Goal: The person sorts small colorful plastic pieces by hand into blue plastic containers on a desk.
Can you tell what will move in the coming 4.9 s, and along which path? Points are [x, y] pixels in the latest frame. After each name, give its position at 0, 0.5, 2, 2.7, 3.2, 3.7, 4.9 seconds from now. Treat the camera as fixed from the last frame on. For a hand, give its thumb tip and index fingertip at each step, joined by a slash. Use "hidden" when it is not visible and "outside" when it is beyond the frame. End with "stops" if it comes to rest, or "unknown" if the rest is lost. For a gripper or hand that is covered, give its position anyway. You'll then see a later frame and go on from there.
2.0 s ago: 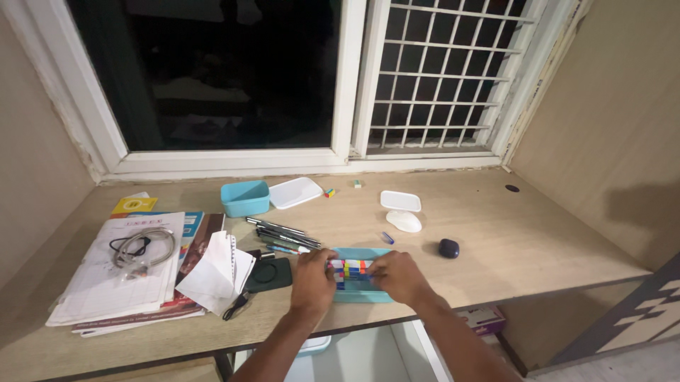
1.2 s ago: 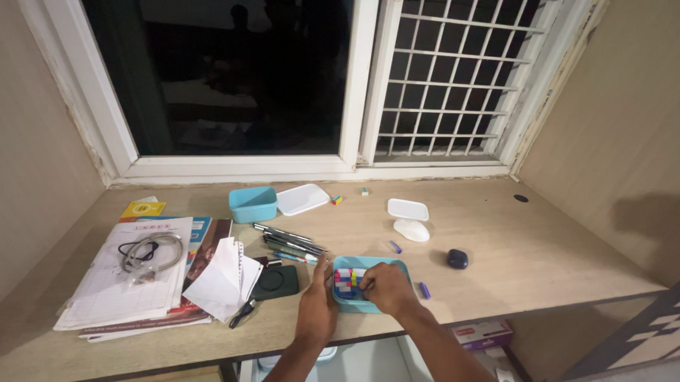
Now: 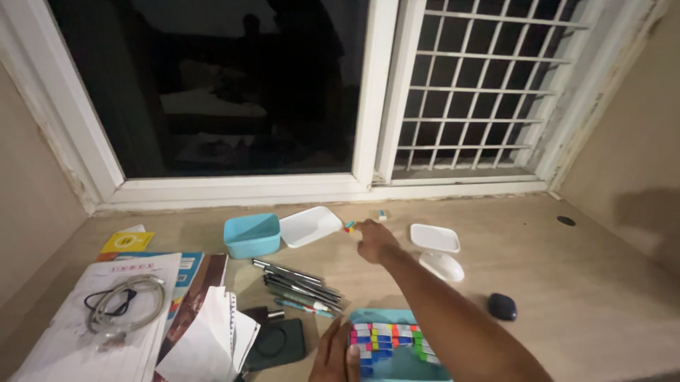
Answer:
wide blue plastic container: [395, 348] [398, 347] [397, 334] stops
multicolored small pieces: [348, 227] [364, 251] hidden hidden hidden hidden hidden
green and white small piece: [381, 215] [381, 215] [381, 215] [383, 217] [411, 275] hidden hidden
left hand: [351, 345]/[347, 324] [357, 346]/[351, 323] [381, 312]/[367, 297] [377, 220]/[379, 210] [411, 290]/[406, 266] [399, 359]/[390, 331] outside/[388, 359]
right hand: [360, 244]/[354, 226] [370, 260]/[362, 247] [417, 326]/[421, 312] unknown

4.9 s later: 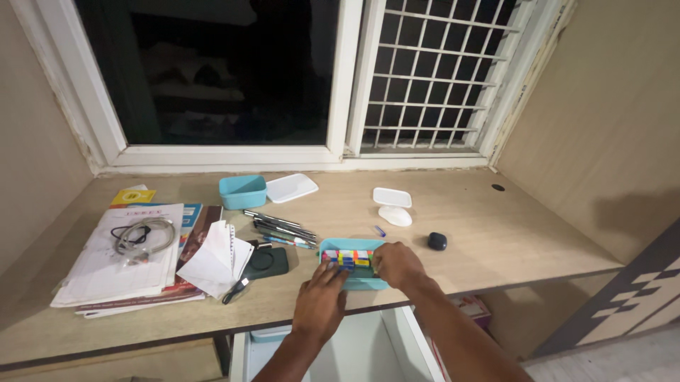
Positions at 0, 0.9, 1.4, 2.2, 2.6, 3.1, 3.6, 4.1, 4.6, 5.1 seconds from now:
left hand: [343, 293]/[345, 270] [338, 297]/[346, 274] [340, 296]/[338, 262] [341, 296]/[334, 263] [341, 296]/[335, 263] [343, 301]/[335, 256] [349, 300]/[332, 258] [353, 299]/[328, 260] stops
right hand: [383, 269]/[375, 267] [375, 278]/[377, 266] [398, 246]/[397, 250] [399, 264]/[406, 258] [407, 262]/[407, 259] [399, 256]/[412, 254] [389, 233]/[397, 229] [328, 250]/[339, 237] [330, 246]/[339, 239] [378, 214]/[357, 223]

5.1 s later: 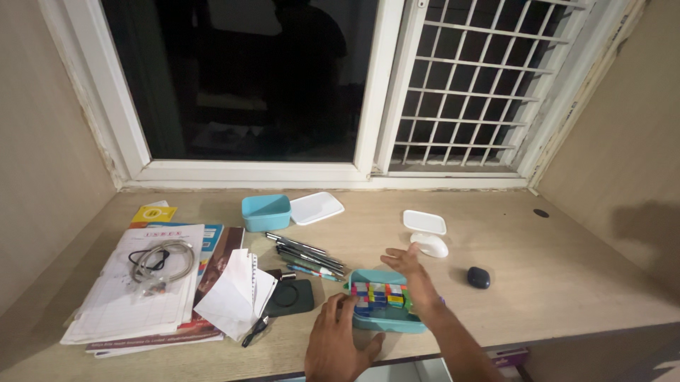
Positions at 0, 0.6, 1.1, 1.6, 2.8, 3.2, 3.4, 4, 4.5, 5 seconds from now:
wide blue plastic container: [388, 300] [388, 299] [387, 299] [388, 298] [389, 293] [388, 291] [391, 292] [417, 293] [435, 287] [439, 283]
bunch of pens and pencils: [308, 257] [308, 257] [308, 257] [308, 257] [321, 261] [319, 267] [318, 266] [320, 266] [326, 264] [360, 257]
left hand: [380, 337]/[355, 293] [379, 336]/[355, 296] [379, 336]/[355, 298] [367, 297]/[339, 277] [324, 257]/[323, 251] [336, 265]/[335, 257] [345, 266]/[342, 255] [382, 282]/[378, 270] [320, 279]/[323, 250] [361, 271]/[364, 256]
right hand: [414, 245]/[388, 251] [413, 247]/[387, 256] [412, 247]/[387, 257] [395, 251]/[385, 257] [392, 259]/[395, 262] [403, 267]/[395, 260] [405, 270]/[397, 261] [399, 296]/[396, 274] [414, 287]/[418, 275] [415, 284]/[421, 270]

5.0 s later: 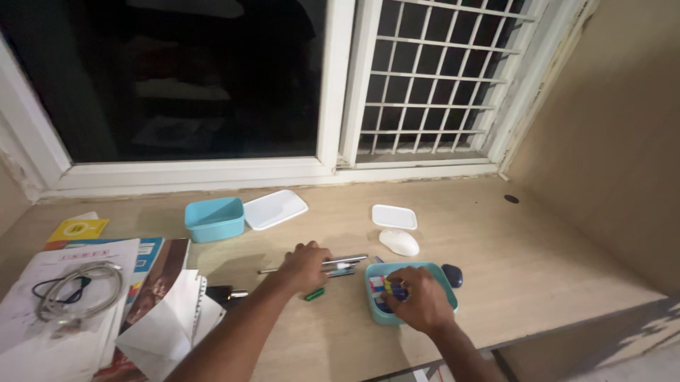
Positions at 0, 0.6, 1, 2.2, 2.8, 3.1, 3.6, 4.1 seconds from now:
small deep blue plastic container: [215, 219] [215, 219] [215, 219] [215, 219] [222, 215] [301, 254] [328, 317] [325, 316]
bunch of pens and pencils: [322, 267] [351, 267] [344, 264] stops
left hand: [326, 281]/[329, 263] [316, 292]/[314, 279] [326, 280]/[333, 273] [370, 289]/[373, 284] [224, 226]/[219, 221] [291, 279]/[294, 263] [317, 350]/[329, 331] [285, 291]/[281, 286]
right hand: [383, 295]/[391, 278] [381, 299]/[386, 281] [366, 305]/[373, 284] [374, 289]/[371, 276] [379, 277]/[373, 271] [383, 277]/[373, 272] [377, 283]/[370, 272] [375, 266]/[370, 258]

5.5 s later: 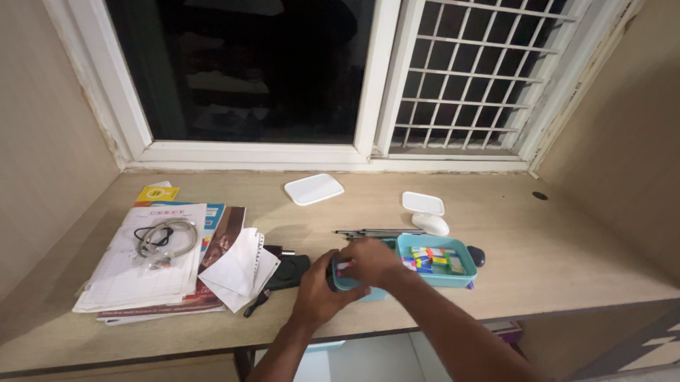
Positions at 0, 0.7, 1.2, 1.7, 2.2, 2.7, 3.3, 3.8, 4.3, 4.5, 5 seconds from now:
pink and white small piece: hidden hidden hidden [407, 266] [408, 258] [411, 253] [414, 246] [343, 264] [341, 268] stops
left hand: [369, 292]/[338, 251] [369, 292]/[335, 250] [365, 294]/[336, 253] [356, 291]/[325, 247] [345, 276]/[322, 242] [332, 269]/[321, 252] [357, 302]/[324, 245] [351, 298]/[324, 246] stops
right hand: [347, 274]/[343, 261] [352, 275]/[351, 270] [350, 275]/[346, 267] [408, 257]/[403, 251] [408, 263]/[403, 255] [410, 262]/[404, 253] [411, 258]/[407, 244] [340, 280]/[334, 265] [342, 281]/[337, 271] stops

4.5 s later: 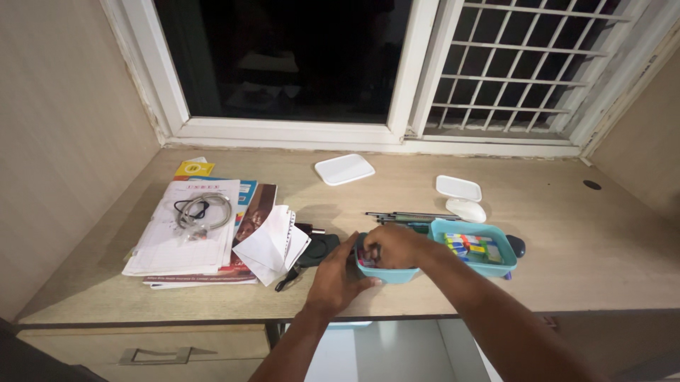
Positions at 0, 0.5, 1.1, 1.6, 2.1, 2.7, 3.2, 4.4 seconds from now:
small deep blue plastic container: [388, 260] [387, 260] [385, 259] [380, 250] stops
left hand: [379, 285]/[354, 232] [380, 287]/[355, 233] [379, 287]/[352, 233] [369, 274]/[349, 231] [370, 274]/[351, 233] [380, 269]/[350, 238] stops
right hand: [378, 269]/[370, 256] [375, 265]/[368, 260] [373, 264]/[371, 258] [467, 247]/[462, 229] [489, 274]/[488, 261] [473, 249]/[460, 242] [472, 255]/[457, 245] [458, 254]/[458, 234]

